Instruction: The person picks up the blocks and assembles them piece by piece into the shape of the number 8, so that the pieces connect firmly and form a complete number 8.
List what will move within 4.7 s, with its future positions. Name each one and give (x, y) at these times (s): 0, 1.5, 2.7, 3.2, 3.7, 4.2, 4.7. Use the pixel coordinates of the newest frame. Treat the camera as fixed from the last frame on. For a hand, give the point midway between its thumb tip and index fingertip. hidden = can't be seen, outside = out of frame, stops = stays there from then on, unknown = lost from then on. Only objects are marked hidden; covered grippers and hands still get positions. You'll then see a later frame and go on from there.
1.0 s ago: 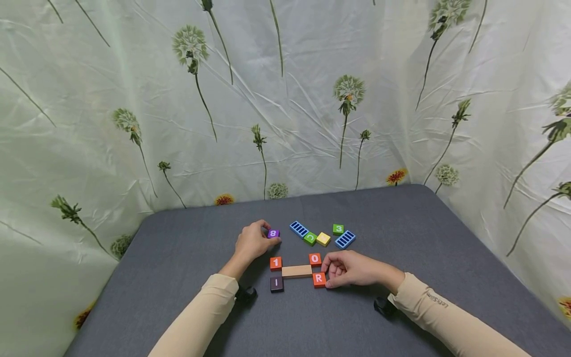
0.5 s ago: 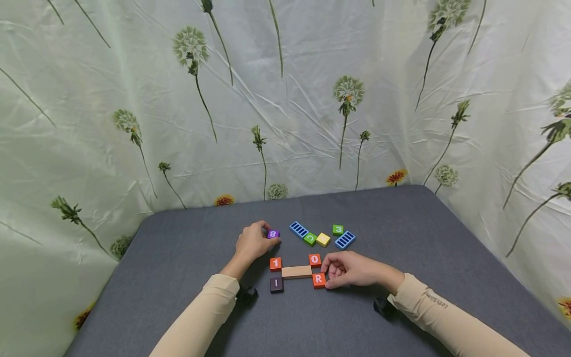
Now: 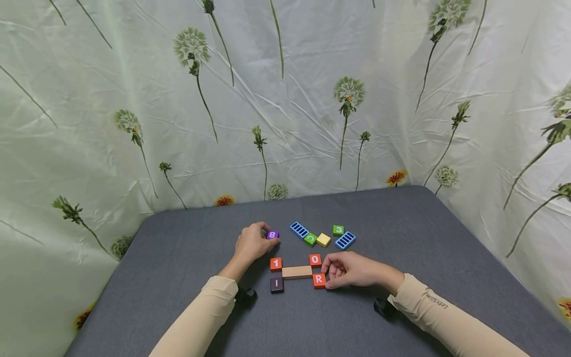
purple block with number 8: (273, 235) (275, 246) (289, 287) (290, 302) stops
left hand: (271, 238) (274, 250) (289, 293) (290, 309) (290, 312) (285, 316) (284, 316)

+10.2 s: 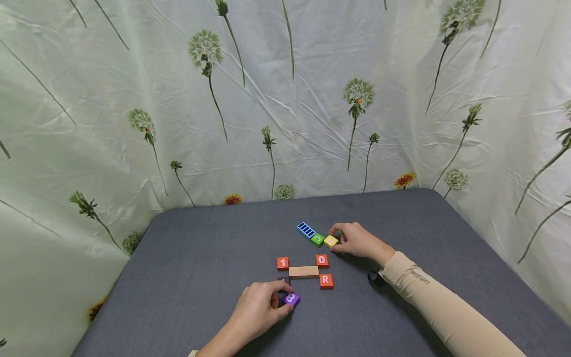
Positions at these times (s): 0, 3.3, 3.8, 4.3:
yellow square block: (331, 241) (324, 287) (322, 295) (320, 299)
right hand: (328, 244) (321, 291) (319, 300) (317, 304)

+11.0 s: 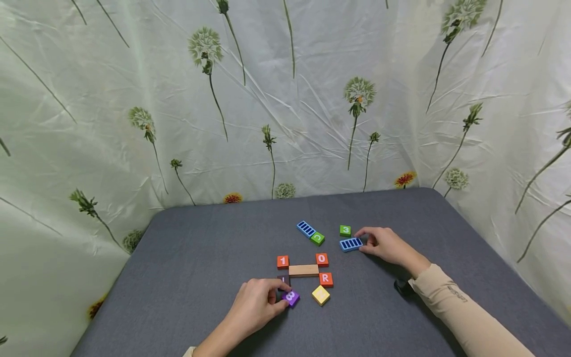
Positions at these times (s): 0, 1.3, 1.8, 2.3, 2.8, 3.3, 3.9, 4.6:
blue ladder-pattern block: (352, 244) (337, 262) (326, 278) (315, 295) (308, 308) stops
right hand: (356, 245) (344, 267) (332, 283) (321, 301) (314, 312) stops

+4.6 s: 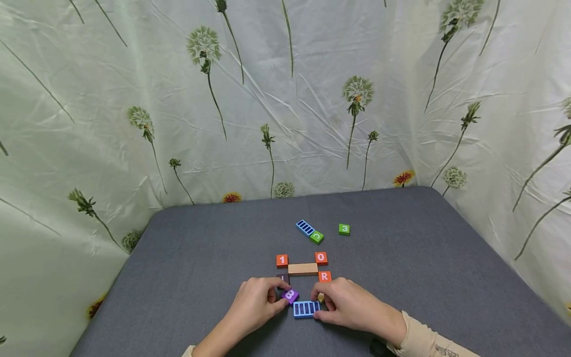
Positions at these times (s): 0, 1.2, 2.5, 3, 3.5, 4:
left hand: (287, 300) (271, 265) (276, 262) stops
right hand: (311, 314) (323, 263) (319, 241) (315, 241) (311, 243) (307, 240)

